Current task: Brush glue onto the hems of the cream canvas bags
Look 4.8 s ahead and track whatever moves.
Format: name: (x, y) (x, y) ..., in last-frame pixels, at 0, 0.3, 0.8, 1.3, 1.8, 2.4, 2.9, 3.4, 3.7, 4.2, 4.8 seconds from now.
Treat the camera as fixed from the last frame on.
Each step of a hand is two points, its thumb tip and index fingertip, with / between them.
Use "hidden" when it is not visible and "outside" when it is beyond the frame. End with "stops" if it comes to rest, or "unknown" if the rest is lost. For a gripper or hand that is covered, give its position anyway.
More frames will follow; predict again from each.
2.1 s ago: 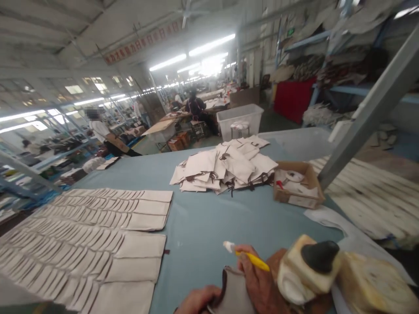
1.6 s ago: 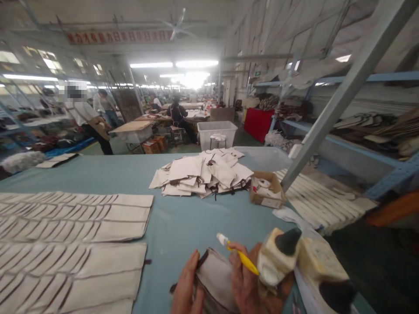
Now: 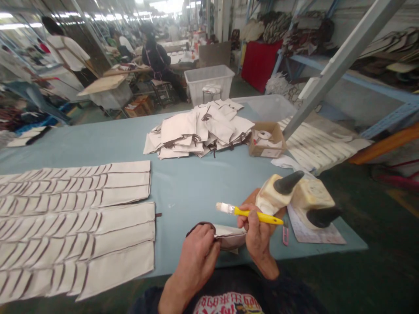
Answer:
cream canvas bag with brown lining: (223, 237) (224, 240) (224, 241) (229, 238) (225, 234) (222, 235) (224, 233) (226, 232) (225, 232) (221, 234) (207, 227)
yellow-handled glue brush: (249, 214) (253, 214) (267, 223) (274, 222) (301, 220) (279, 212) (287, 214) (290, 218) (283, 223) (281, 216) (255, 230)
left hand: (218, 239)/(220, 248) (221, 246)/(223, 258) (219, 246)/(220, 255) (225, 239)/(227, 243) (211, 235)/(208, 239) (212, 240)/(209, 242) (215, 235)/(213, 238) (217, 234)/(215, 238) (216, 233)/(216, 237) (209, 230)/(209, 242) (207, 250)/(220, 252)
right hand: (251, 209)/(239, 211) (263, 208)/(249, 210) (278, 215)/(267, 219) (279, 217)/(276, 227) (311, 216)/(298, 219) (278, 207)/(272, 213) (292, 209)/(281, 211) (295, 215)/(283, 216) (279, 224)/(274, 221) (284, 208)/(277, 213) (256, 217)/(249, 229)

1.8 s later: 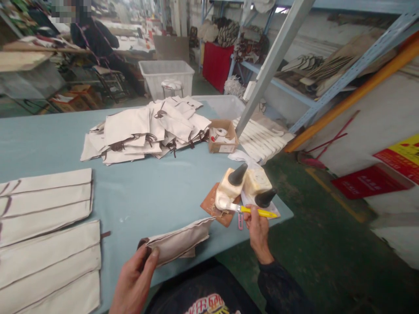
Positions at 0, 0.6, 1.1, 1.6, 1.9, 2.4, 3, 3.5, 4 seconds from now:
cream canvas bag with brown lining: (178, 242) (176, 243) (177, 241) (179, 239) (178, 240) (172, 245) (154, 242) (159, 242) (162, 243)
yellow-handled glue brush: (247, 209) (233, 204) (239, 205) (242, 209) (235, 215) (227, 211) (198, 234) (204, 241) (208, 228)
left hand: (160, 249)/(160, 253) (162, 254)/(163, 256) (166, 248)/(166, 250) (168, 245)/(169, 249) (166, 245)/(169, 248) (157, 244)/(159, 258) (152, 269)/(168, 267) (162, 270)/(175, 269) (166, 267)/(178, 265)
right hand: (253, 205)/(246, 209) (231, 201)/(229, 206) (242, 200)/(236, 203) (245, 205)/(237, 207) (232, 217)/(229, 214) (228, 204)/(225, 208) (198, 221)/(195, 233) (203, 227)/(201, 241) (207, 215)/(205, 226)

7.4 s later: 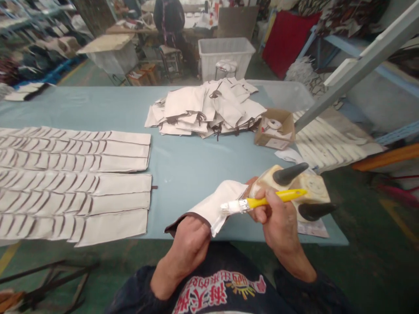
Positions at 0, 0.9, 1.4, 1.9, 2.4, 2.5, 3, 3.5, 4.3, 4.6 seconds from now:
cream canvas bag with brown lining: (211, 208) (210, 196) (213, 214) (210, 217) (205, 212) (204, 213) (207, 216) (211, 209) (213, 221) (210, 220)
yellow-handled glue brush: (262, 201) (256, 201) (241, 176) (254, 179) (234, 225) (240, 224) (238, 226) (238, 219) (241, 201) (233, 204)
left hand: (207, 232)/(219, 233) (205, 220)/(212, 230) (200, 209)/(206, 201) (197, 225)/(199, 234) (199, 230)/(205, 240) (202, 233)/(205, 242) (202, 232)/(206, 244) (211, 229)/(215, 234) (211, 214)/(215, 214) (206, 210)/(211, 212)
right hand: (266, 188)/(256, 197) (264, 189)/(252, 200) (238, 172)/(230, 170) (253, 172)/(243, 176) (238, 209)/(228, 224) (246, 209)/(235, 222) (241, 212)/(232, 226) (243, 204)/(234, 218) (241, 200)/(230, 200) (234, 199)/(224, 204)

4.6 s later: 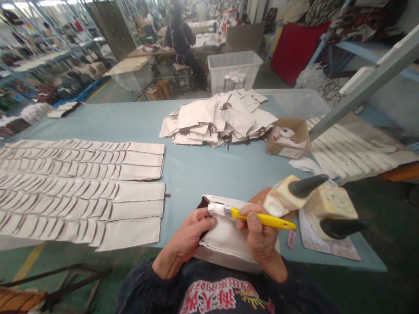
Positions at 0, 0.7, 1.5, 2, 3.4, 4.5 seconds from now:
cream canvas bag with brown lining: (227, 232) (226, 223) (214, 205) (208, 201) (210, 208) (219, 223)
yellow-handled glue brush: (250, 216) (266, 212) (262, 198) (245, 217) (262, 210) (263, 201)
left hand: (224, 221)/(227, 223) (218, 214)/(222, 213) (211, 218)/(212, 230) (204, 222)/(212, 230) (210, 223)/(214, 233) (209, 229)/(213, 236)
right hand: (252, 212)/(241, 216) (268, 208)/(255, 210) (265, 189)/(253, 196) (246, 203)/(237, 219) (261, 207)/(252, 203) (263, 196)/(252, 200)

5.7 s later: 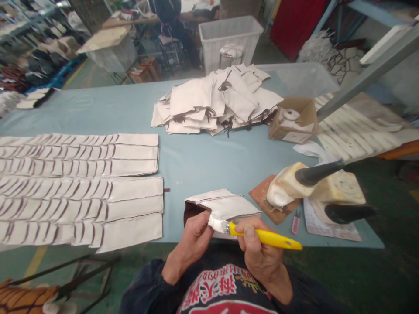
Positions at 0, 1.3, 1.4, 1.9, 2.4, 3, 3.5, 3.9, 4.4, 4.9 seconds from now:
cream canvas bag with brown lining: (221, 211) (230, 237) (231, 237) (227, 232) (229, 232) (225, 227) (230, 214) (230, 214) (235, 213) (240, 214)
yellow-handled glue brush: (252, 233) (258, 220) (255, 209) (253, 206) (263, 199) (245, 194) (249, 184) (248, 184) (271, 224) (270, 251)
left hand: (213, 222)/(224, 223) (224, 220)/(225, 220) (225, 219)/(225, 221) (219, 217)/(224, 215) (223, 218)/(222, 219) (223, 215)/(223, 214) (213, 218)/(217, 217) (222, 231)/(223, 240) (222, 231)/(225, 243) (221, 231)/(227, 241)
right hand: (244, 224)/(236, 230) (249, 214)/(241, 217) (246, 207)/(237, 209) (250, 202)/(240, 204) (256, 195)/(247, 191) (239, 193)/(234, 188) (248, 182)/(243, 180) (248, 182)/(242, 180) (268, 212)/(256, 226) (259, 239)/(248, 245)

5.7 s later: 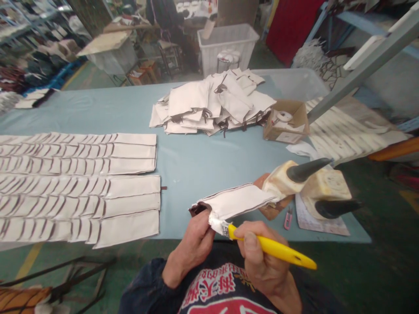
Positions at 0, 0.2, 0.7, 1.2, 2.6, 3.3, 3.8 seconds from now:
cream canvas bag with brown lining: (232, 202) (232, 202) (229, 234) (232, 245) (240, 235) (236, 223) (233, 183)
yellow-handled glue brush: (258, 242) (255, 237) (273, 223) (281, 237) (268, 247) (280, 208) (307, 204)
left hand: (215, 223)/(222, 233) (218, 223)/(227, 230) (223, 222)/(232, 215) (222, 231)/(231, 220) (234, 227)/(236, 214) (225, 226)/(227, 205) (220, 206)/(224, 217)
right hand: (244, 233)/(235, 239) (245, 229)/(235, 237) (263, 213)/(249, 222) (259, 227)/(247, 228) (256, 243)/(244, 245) (290, 198)/(271, 204) (314, 191)/(300, 199)

